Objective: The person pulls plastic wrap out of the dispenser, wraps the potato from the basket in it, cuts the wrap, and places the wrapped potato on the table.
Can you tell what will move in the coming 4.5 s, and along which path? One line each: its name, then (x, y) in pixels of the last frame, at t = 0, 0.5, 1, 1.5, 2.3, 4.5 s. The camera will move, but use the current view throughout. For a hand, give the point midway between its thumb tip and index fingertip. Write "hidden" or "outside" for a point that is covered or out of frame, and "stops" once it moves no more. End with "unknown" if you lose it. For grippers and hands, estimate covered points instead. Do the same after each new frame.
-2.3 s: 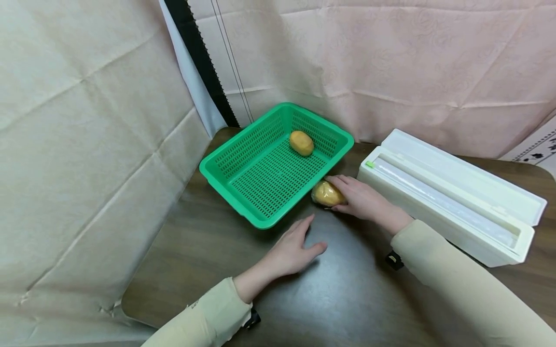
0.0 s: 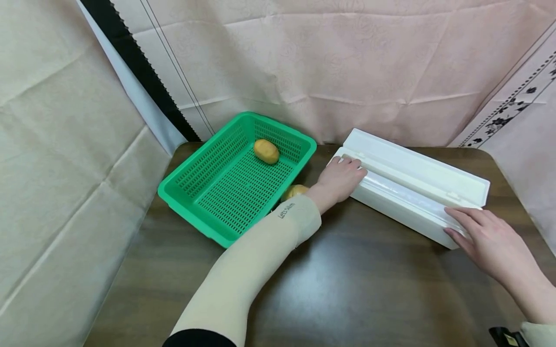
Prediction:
clear plastic wrap: (406, 196) (405, 195) (405, 194) (405, 193) (410, 189) (439, 122)
left hand: (355, 177) (354, 181) (355, 181) (355, 181) (356, 165) (392, 61)
right hand: (445, 222) (449, 224) (448, 222) (448, 218) (462, 202) unknown

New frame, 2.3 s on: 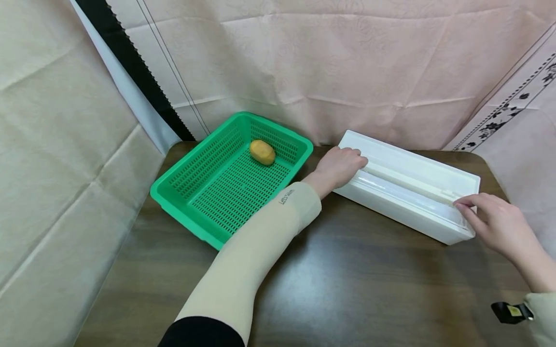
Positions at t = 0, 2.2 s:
clear plastic wrap: (407, 192) (440, 126)
left hand: (353, 167) (391, 63)

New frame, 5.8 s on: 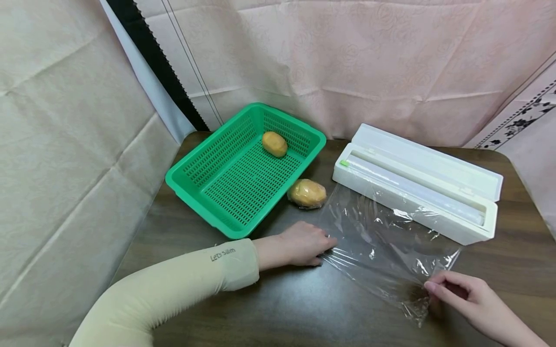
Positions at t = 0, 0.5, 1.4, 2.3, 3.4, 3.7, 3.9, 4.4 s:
clear plastic wrap: (389, 247) (385, 248) (379, 250) stops
left hand: (322, 254) (317, 255) (323, 245) (287, 144) (277, 147) (274, 151) (273, 152) (275, 139)
right hand: (427, 289) (414, 281) (410, 282) stops

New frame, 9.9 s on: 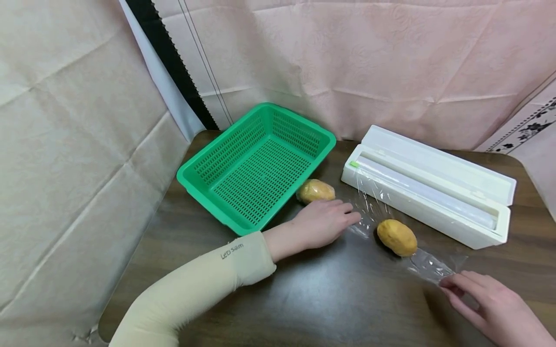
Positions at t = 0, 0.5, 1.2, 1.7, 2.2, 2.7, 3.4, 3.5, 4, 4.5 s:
clear plastic wrap: (400, 244) (403, 237) (405, 236) (404, 235) (404, 234) (402, 233) (411, 236) stops
left hand: (346, 221) (360, 206) (360, 193) (359, 191) (360, 192) (355, 193) (396, 221) (395, 221) (391, 220) (392, 226)
right hand: (440, 293) (456, 272) (459, 250) (456, 246) (451, 246) (452, 244) (453, 241) stops

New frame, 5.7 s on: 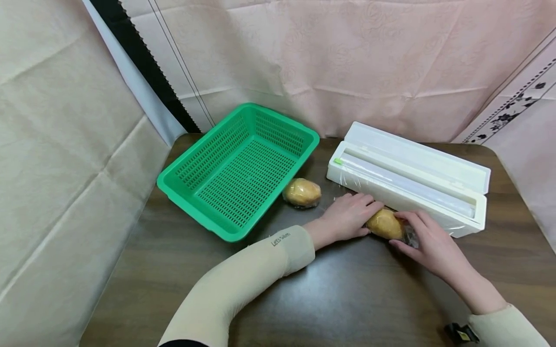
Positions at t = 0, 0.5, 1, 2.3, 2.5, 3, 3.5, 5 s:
yellow potato: (385, 224) (383, 227) (384, 222) (387, 217) (387, 216) (390, 216) (394, 211) (401, 201)
clear plastic wrap: (389, 220) (387, 222) (388, 218) (391, 215) (392, 215) (393, 214) (398, 211) (410, 204)
left hand: (374, 219) (372, 225) (374, 219) (380, 215) (380, 215) (381, 215) (384, 210) (388, 196)
right hand: (388, 228) (391, 231) (388, 227) (392, 220) (393, 219) (402, 216) (397, 216) (407, 199)

